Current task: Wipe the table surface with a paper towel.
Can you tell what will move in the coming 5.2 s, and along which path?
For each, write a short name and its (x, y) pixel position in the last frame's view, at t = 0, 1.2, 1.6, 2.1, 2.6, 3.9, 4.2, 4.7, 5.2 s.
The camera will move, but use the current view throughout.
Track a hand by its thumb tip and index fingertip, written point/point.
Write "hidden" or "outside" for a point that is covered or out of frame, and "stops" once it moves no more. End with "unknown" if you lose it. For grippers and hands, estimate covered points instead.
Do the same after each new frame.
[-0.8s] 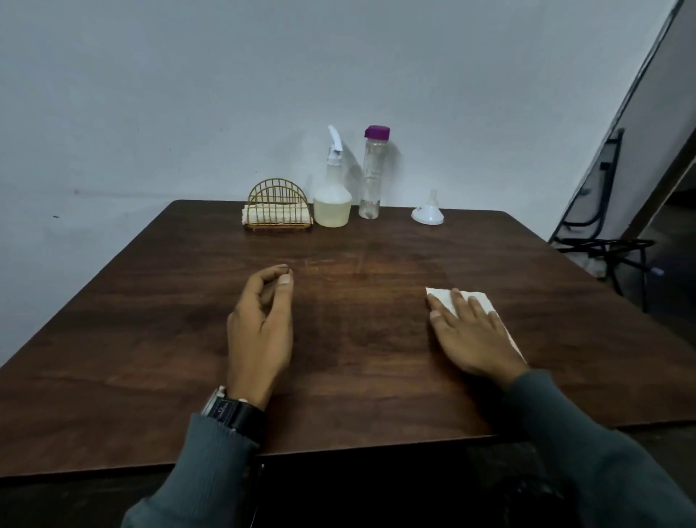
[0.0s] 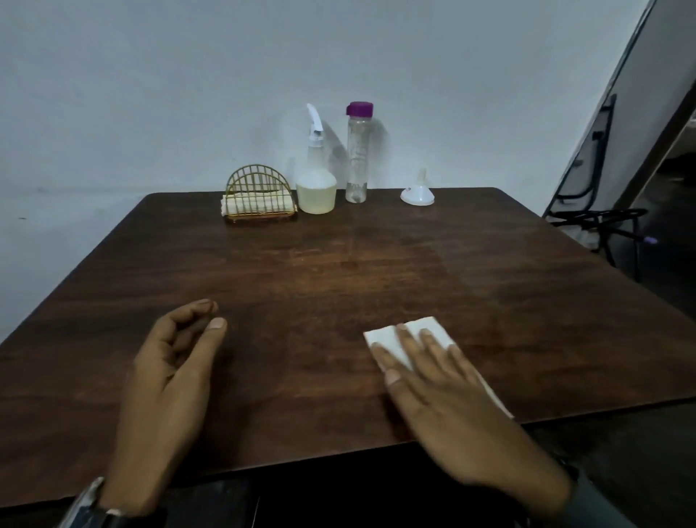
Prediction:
white paper towel: hidden (429, 358) (233, 361) (276, 240) (386, 295) (450, 247) (426, 228) (412, 256) (559, 315)
left hand: (215, 319)/(212, 300) (213, 281)/(245, 286) (121, 281)/(170, 275) (117, 221)/(161, 230) (172, 231)/(211, 239) (343, 238)/(371, 244) (304, 248)/(331, 254) (372, 251)/(389, 258) (459, 261)/(462, 259)

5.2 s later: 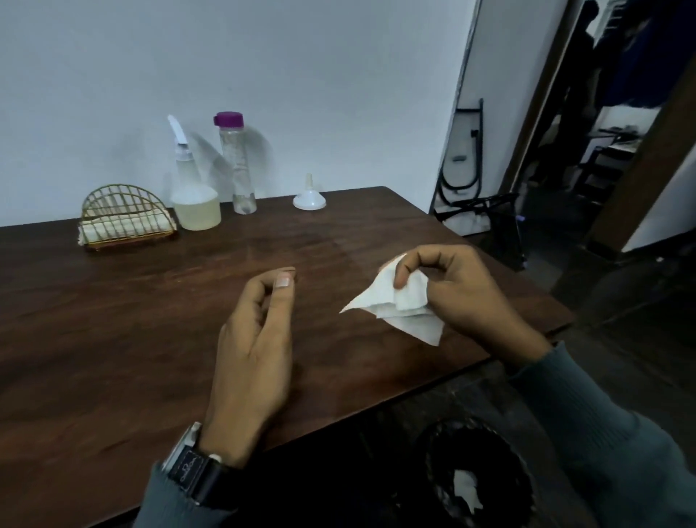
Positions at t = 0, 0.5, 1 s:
white paper towel: (400, 302) (573, 434) (546, 464)
left hand: (283, 269)/(301, 265) (535, 378)/(542, 374) (489, 393)/(491, 396)
right hand: (406, 288)/(398, 291) (580, 400)/(561, 401) (552, 452)/(533, 428)

